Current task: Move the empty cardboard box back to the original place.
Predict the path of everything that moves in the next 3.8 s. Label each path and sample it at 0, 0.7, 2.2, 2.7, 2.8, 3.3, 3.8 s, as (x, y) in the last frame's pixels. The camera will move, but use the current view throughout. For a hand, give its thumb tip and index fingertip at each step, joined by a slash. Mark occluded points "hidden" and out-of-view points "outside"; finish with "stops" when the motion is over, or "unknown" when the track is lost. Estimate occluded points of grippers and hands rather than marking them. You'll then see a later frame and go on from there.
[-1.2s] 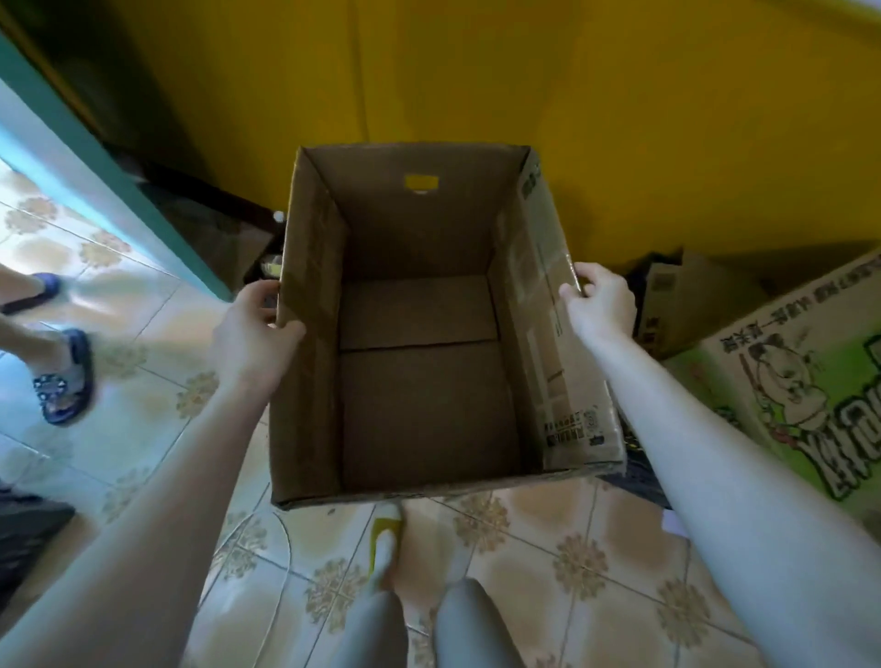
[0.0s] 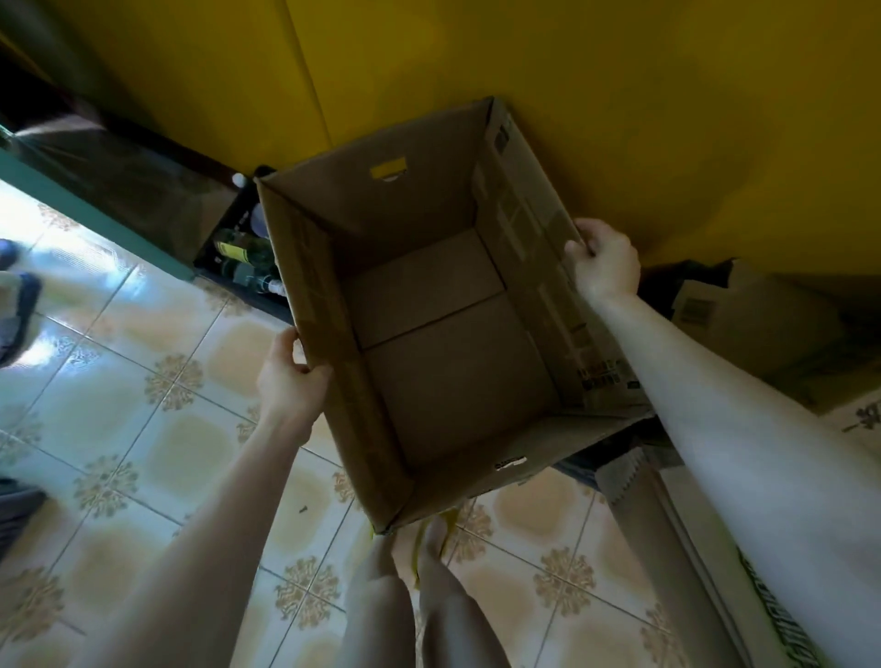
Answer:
empty brown cardboard box: (443, 314) (461, 323) (496, 318) stops
left hand: (330, 365)/(308, 328) (388, 391)/(366, 359) (469, 395)/(446, 377) (466, 376)/(435, 374) (444, 368)/(410, 367) (437, 370)/(409, 356) (435, 362)/(397, 361)
right hand: (571, 239)/(574, 218) (557, 230)/(549, 214) (546, 238)/(533, 214) (604, 269)/(606, 251) (601, 275)/(604, 251) (586, 283)/(597, 249) (589, 285)/(599, 251)

